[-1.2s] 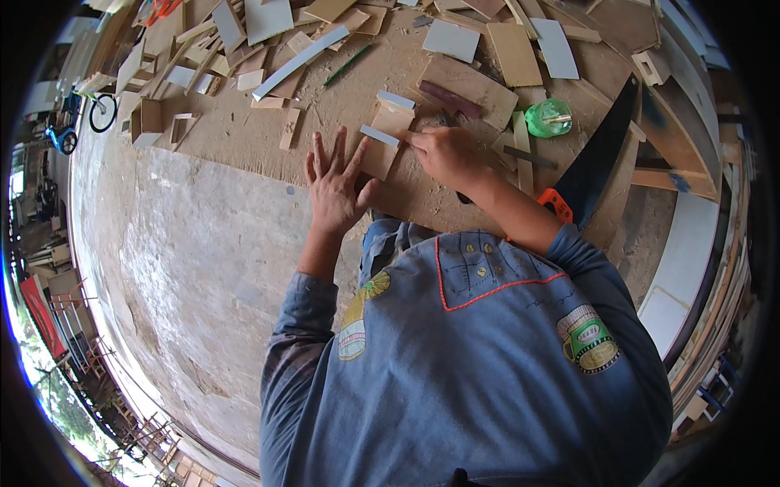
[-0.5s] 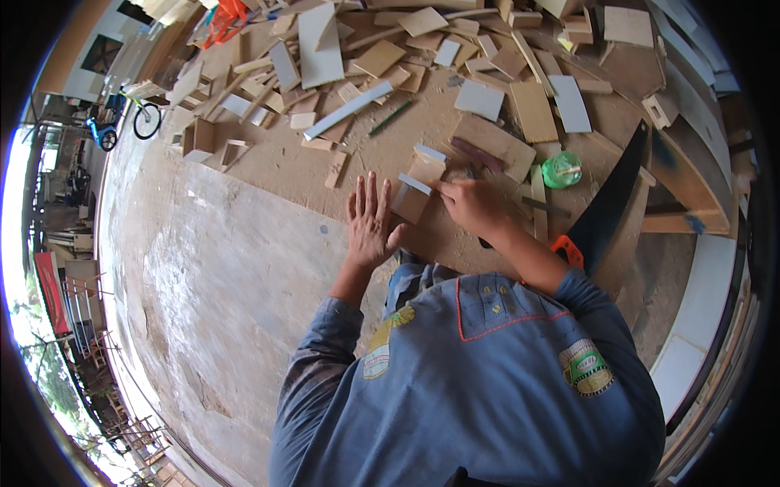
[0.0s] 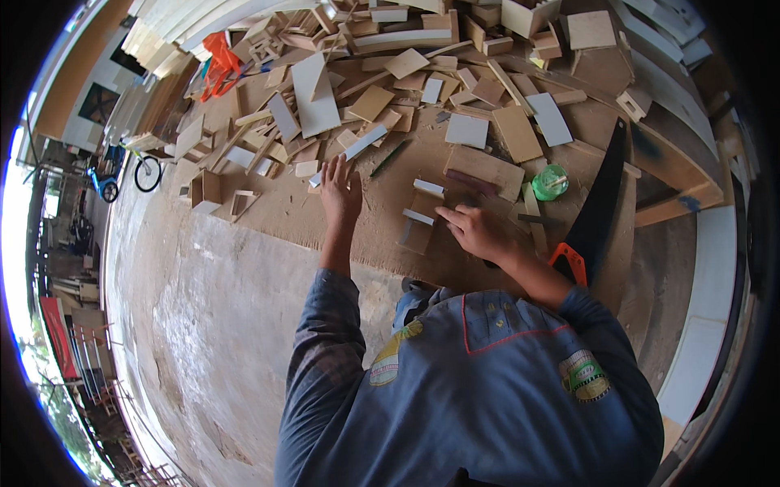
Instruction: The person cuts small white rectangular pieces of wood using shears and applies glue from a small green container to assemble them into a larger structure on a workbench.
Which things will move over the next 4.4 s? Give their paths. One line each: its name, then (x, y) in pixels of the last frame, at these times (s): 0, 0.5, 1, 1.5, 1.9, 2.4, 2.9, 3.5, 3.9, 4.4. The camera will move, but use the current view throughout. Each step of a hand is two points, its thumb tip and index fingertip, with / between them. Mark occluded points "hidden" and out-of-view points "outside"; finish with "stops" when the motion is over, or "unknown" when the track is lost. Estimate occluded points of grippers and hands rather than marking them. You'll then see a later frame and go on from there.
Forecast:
long white wood strip: (349, 153) (352, 142) (342, 176) stops
short white wood strip: (536, 219) (536, 219) (531, 220) (473, 251) (443, 253) (419, 252) (418, 249) stops
left hand: (354, 173)/(341, 154) (351, 153)/(350, 147) (337, 173)/(343, 163) (332, 175)/(332, 160) (434, 268)/(441, 269) (414, 261)/(420, 269) (413, 254)/(416, 267) stops
right hand: (449, 226)/(438, 210) (531, 232)/(531, 214) (529, 224)/(532, 211) (475, 235)/(473, 232) (446, 247)/(451, 246) (492, 216)/(493, 218) (515, 210)/(515, 213) (582, 186)/(579, 184) (587, 184)/(584, 182) (556, 204)/(555, 204)

